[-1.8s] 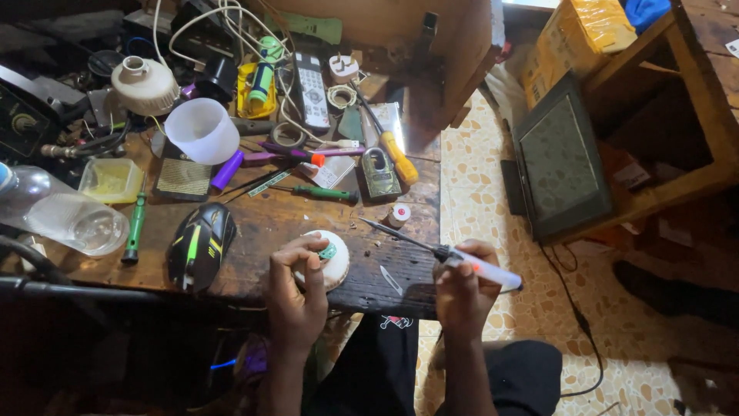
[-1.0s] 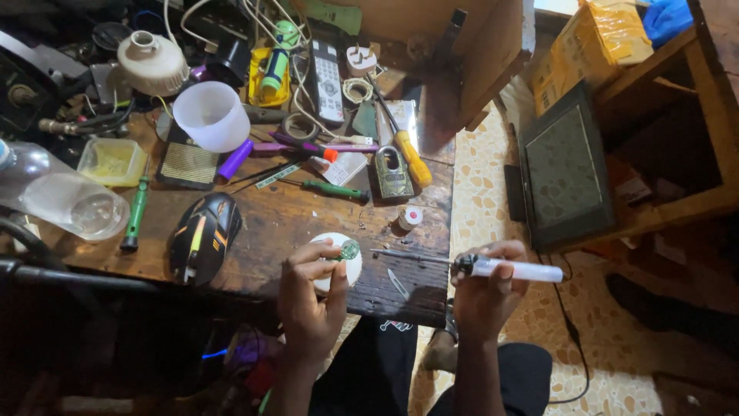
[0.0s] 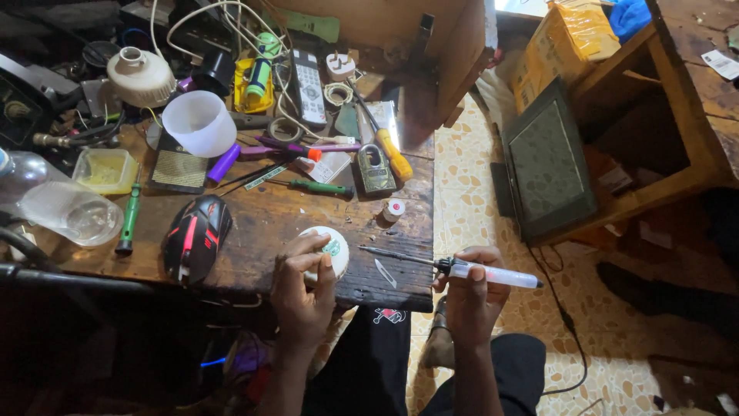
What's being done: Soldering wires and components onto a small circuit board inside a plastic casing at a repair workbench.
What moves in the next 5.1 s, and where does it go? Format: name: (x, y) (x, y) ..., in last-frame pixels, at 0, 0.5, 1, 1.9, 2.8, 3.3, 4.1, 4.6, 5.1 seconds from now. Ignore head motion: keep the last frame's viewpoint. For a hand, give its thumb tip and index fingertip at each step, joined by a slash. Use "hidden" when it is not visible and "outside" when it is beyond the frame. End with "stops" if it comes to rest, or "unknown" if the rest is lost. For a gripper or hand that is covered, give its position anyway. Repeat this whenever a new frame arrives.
soldering iron with translucent handle: (457, 268) (460, 255) (423, 266) (352, 243) (371, 238) (371, 239) (441, 237) (450, 255) (462, 262)
left hand: (325, 259)/(322, 259) (319, 265)/(318, 267) (312, 260)/(317, 254) (315, 270)/(320, 258) (327, 268)/(327, 263) (320, 270)/(321, 265) (304, 253)/(309, 256) (321, 259)/(324, 257) (323, 260)/(322, 259)
right hand: (477, 272)/(461, 262) (480, 258)/(463, 250) (420, 294)/(405, 280) (331, 266)/(340, 271) (336, 264)/(351, 260) (333, 268)/(351, 258) (456, 244)/(445, 231) (463, 262)/(451, 247) (478, 269)/(467, 254)

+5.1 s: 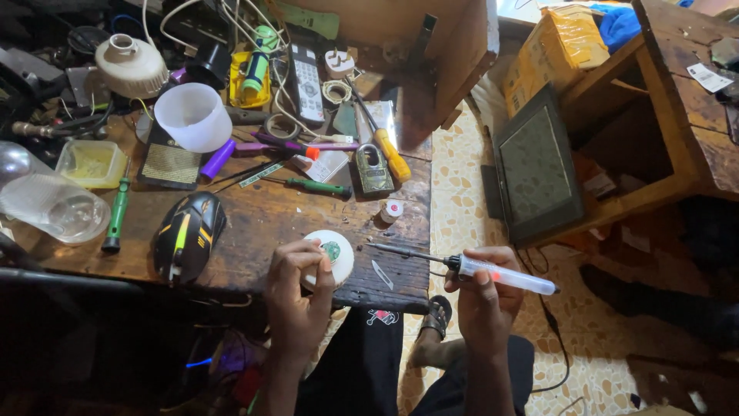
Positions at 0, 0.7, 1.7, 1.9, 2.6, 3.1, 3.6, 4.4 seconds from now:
soldering iron with translucent handle: (464, 266) (454, 292) (437, 310) stops
right hand: (481, 273)/(468, 257) (456, 299)/(457, 283) (439, 322)/(446, 302) stops

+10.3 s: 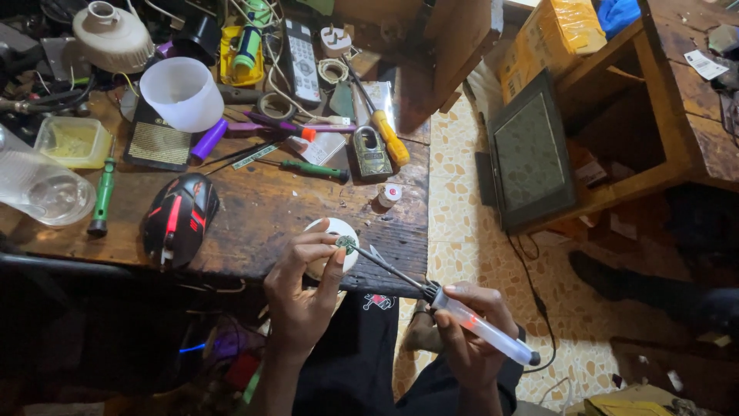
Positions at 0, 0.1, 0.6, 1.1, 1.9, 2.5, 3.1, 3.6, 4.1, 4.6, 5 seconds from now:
soldering iron with translucent handle: (441, 300) (439, 299) (440, 300) (441, 300) (441, 300) (441, 301) (440, 300) (453, 302) (473, 305) (435, 263) (424, 258)
left hand: (340, 255)/(337, 256) (340, 255)/(336, 257) (341, 254)/(336, 255) (341, 253)/(337, 257) (340, 254)/(336, 255) (339, 254)/(335, 257) (338, 255)/(335, 255) (339, 255)/(334, 254) (337, 253)/(334, 253) (277, 228)/(277, 234) (279, 223)/(278, 214)
right hand: (444, 312)/(453, 291) (441, 311)/(451, 292) (442, 311)/(450, 292) (442, 310)/(451, 292) (444, 312)/(453, 294) (442, 312)/(453, 293) (442, 312)/(451, 293) (454, 315)/(464, 293) (478, 315)/(482, 297) (445, 280)/(446, 261) (425, 272)/(428, 256)

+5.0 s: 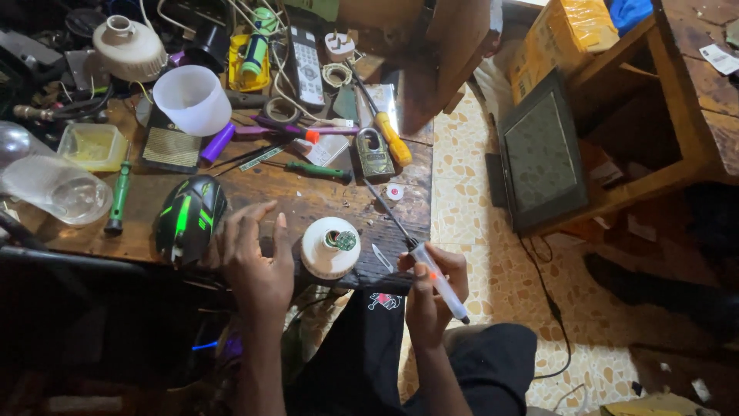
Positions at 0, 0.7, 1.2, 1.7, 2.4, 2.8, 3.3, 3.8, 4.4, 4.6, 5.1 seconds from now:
soldering iron with translucent handle: (419, 253) (420, 261) (416, 281) (411, 277) (412, 275) (409, 275) (414, 277) (423, 270) (417, 251) stops
round white plastic casing with green circuit board: (333, 246) (335, 239) (322, 230) (320, 230) (321, 228) (320, 228) (321, 230) (313, 239) stops
left hand: (277, 217)/(277, 208) (338, 245)/(335, 227) (322, 236)/(320, 216) (323, 236)/(319, 215) (323, 235)/(319, 215) (324, 235)/(319, 214) (324, 236)/(318, 214) (323, 247)/(314, 212) (333, 239)/(307, 223) stops
right hand: (420, 266)/(424, 251) (423, 271)/(428, 258) (416, 286)/(423, 276) (411, 284)/(419, 272) (411, 283)/(418, 271) (410, 284)/(417, 271) (415, 283)/(420, 271) (429, 274)/(432, 265) (420, 255)/(423, 245) stops

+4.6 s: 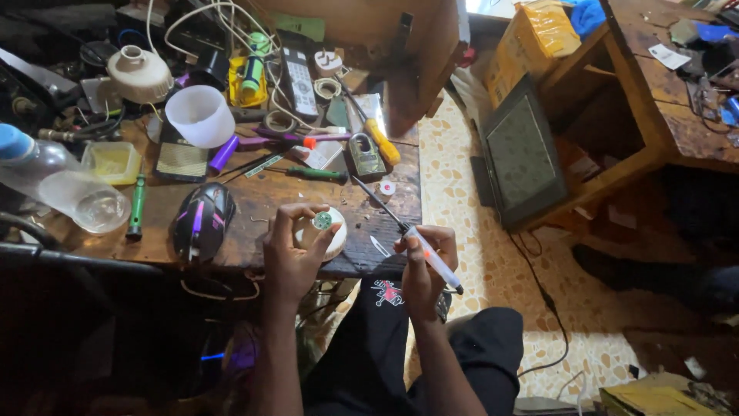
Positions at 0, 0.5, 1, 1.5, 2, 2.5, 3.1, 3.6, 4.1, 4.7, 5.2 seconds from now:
soldering iron with translucent handle: (411, 236) (410, 232) (413, 212) (424, 227) (437, 226) (439, 228) (427, 272) (417, 286) stops
left hand: (341, 225)/(314, 219) (342, 223)/(316, 219) (343, 216)/(322, 208) (333, 223)/(325, 206) (355, 231)/(366, 213) (397, 262)/(397, 254) (393, 311)/(383, 301) (381, 324)/(380, 313) (367, 308)/(372, 304) (374, 308)/(372, 302) (372, 303)/(369, 304)
right hand: (414, 237)/(418, 230) (413, 235)/(420, 229) (419, 214)/(424, 211) (428, 231)/(431, 226) (440, 231)/(443, 226) (442, 234)/(445, 227) (405, 303)/(417, 293) (384, 320)/(408, 306) (377, 318)/(402, 310) (372, 317)/(396, 308) (371, 317)/(396, 306)

